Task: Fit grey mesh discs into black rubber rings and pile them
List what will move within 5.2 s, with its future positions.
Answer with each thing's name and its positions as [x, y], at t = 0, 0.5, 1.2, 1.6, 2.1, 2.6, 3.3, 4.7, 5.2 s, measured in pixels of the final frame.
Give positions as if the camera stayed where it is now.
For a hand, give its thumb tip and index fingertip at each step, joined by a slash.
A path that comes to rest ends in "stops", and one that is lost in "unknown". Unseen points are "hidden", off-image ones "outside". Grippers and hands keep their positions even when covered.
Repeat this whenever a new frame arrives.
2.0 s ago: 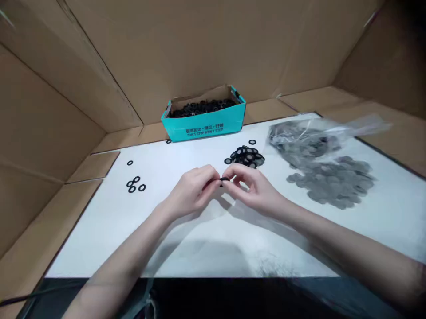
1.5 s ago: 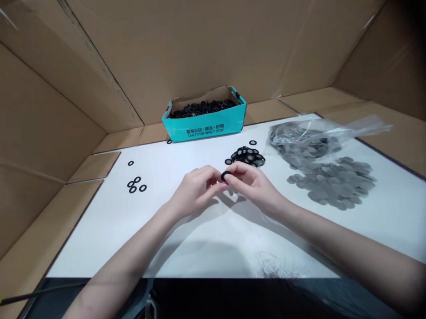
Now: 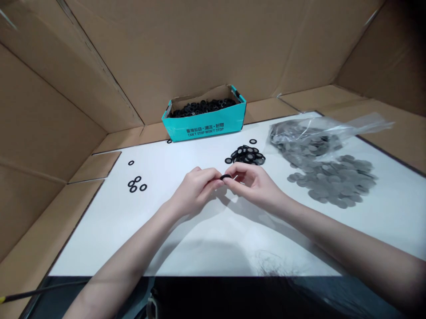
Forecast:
left hand: [221, 180]/[217, 188] [224, 182]/[215, 191] [223, 180]/[220, 188] [219, 178]/[217, 183] [226, 186]/[233, 175] [227, 188]/[232, 170] [217, 181]/[234, 176] [142, 191]/[144, 184] [152, 185]/[151, 183]
right hand: [223, 180]/[225, 183] [222, 178]/[227, 181] [223, 178]/[227, 179] [222, 181]/[226, 183] [220, 182]/[222, 185] [219, 180]/[225, 186] [219, 182]/[221, 185] [282, 145]/[279, 151] [324, 168]/[323, 168]

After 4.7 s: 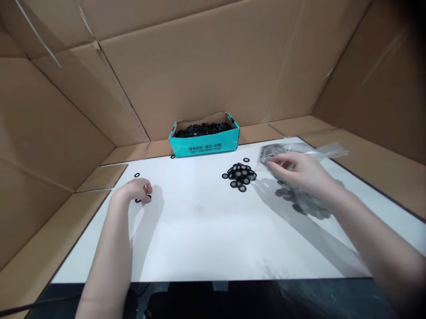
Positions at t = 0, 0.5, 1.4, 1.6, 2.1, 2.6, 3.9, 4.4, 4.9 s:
black rubber ring: [148, 197] [154, 195] [181, 182] [202, 186] [205, 188] [207, 190] [217, 187] stops
grey mesh disc: hidden hidden [299, 170] [266, 170] [304, 175] hidden [218, 186] stops
left hand: [147, 201]/[149, 195] [156, 196]/[155, 194] [182, 181]/[179, 182] [203, 186]/[199, 186] [206, 188]/[202, 188] [208, 190]/[204, 190] [220, 190]/[211, 189] [220, 189]/[216, 186] [219, 189]/[215, 185]
right hand: [269, 164]/[268, 169] [308, 185]/[307, 185] [302, 169]/[304, 174] [266, 167]/[269, 173] [306, 178]/[312, 179] unknown

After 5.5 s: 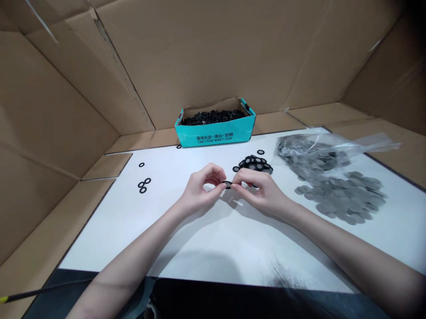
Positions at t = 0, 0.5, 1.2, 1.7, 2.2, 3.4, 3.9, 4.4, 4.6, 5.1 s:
left hand: [226, 186]/[223, 182] [224, 186]/[225, 186] [224, 190]/[229, 188] stops

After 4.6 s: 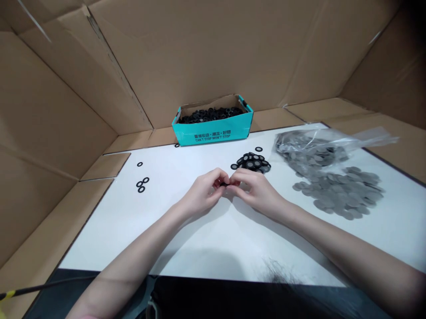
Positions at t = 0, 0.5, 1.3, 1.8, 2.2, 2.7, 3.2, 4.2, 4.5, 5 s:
black rubber ring: [224, 184] [223, 186] [225, 182] [226, 185] [228, 186] [230, 180] [252, 158] hidden hidden hidden
black rubber ring: [146, 180] [146, 180] [146, 180] [146, 180] [146, 180] [146, 180] [146, 180] [146, 176] [147, 177] [154, 175]
grey mesh disc: [224, 184] [223, 186] [225, 182] [226, 185] [228, 186] [230, 180] [252, 158] hidden hidden hidden
left hand: [222, 188]/[226, 187] [219, 188]/[224, 187] [228, 187]/[229, 179] [233, 189]/[230, 179] [232, 191]/[237, 181] [220, 183]/[232, 170] [185, 157]/[186, 146] [149, 181]/[148, 176] [151, 176]/[149, 175] [157, 172]/[155, 172]
right hand: [229, 186]/[233, 193] [228, 187]/[231, 193] [229, 182]/[231, 186] [224, 185]/[229, 189] [224, 185]/[232, 192] [229, 179]/[230, 182] [254, 159]/[252, 157] [334, 168]/[335, 165] [321, 172]/[318, 169] [310, 169]/[308, 168]

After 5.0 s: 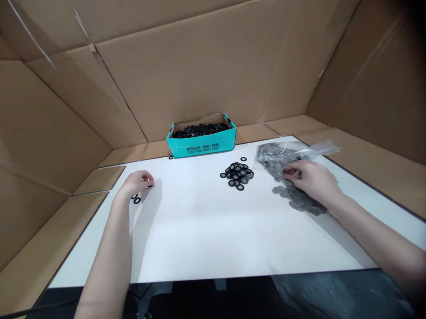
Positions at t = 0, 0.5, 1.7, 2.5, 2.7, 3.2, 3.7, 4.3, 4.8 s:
black rubber ring: [150, 186] [158, 183] [213, 189] stops
grey mesh disc: [284, 173] [293, 166] [214, 188] [216, 191] stops
left hand: [153, 182]/[151, 183] [162, 179]/[158, 179] [216, 192]/[212, 180] [214, 191]/[215, 182] [213, 192]/[215, 183] [211, 193]/[215, 188] [210, 194]/[217, 189] [213, 194]/[216, 188] [213, 196]/[218, 192]
right hand: [286, 175]/[285, 174] [295, 170]/[298, 173] [215, 186]/[217, 188] [220, 192]/[219, 196] [220, 192]/[221, 196] [221, 193]/[223, 198] [220, 193]/[219, 196] [219, 194]/[224, 199] [219, 194]/[218, 194]

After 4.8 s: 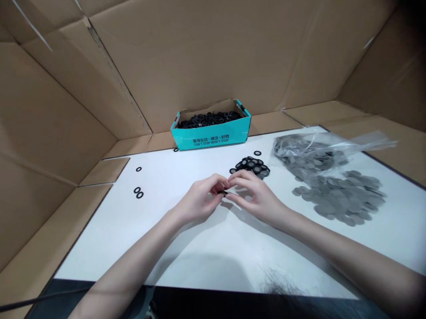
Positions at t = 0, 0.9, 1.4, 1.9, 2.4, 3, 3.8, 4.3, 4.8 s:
left hand: [222, 195]/[228, 191] [221, 195]/[224, 193] [224, 193]/[224, 192] [223, 197]/[224, 196] [224, 193]/[224, 193] [224, 196]/[224, 194] [231, 200]/[231, 186] [235, 201]/[230, 183] [231, 200]/[235, 185]
right hand: [228, 193]/[227, 194] [229, 192]/[230, 195] [230, 192]/[235, 197] [229, 194]/[229, 196] [231, 191]/[232, 194] [229, 192]/[229, 194] [229, 188]/[231, 196] [226, 193]/[224, 197] [226, 192]/[224, 197]

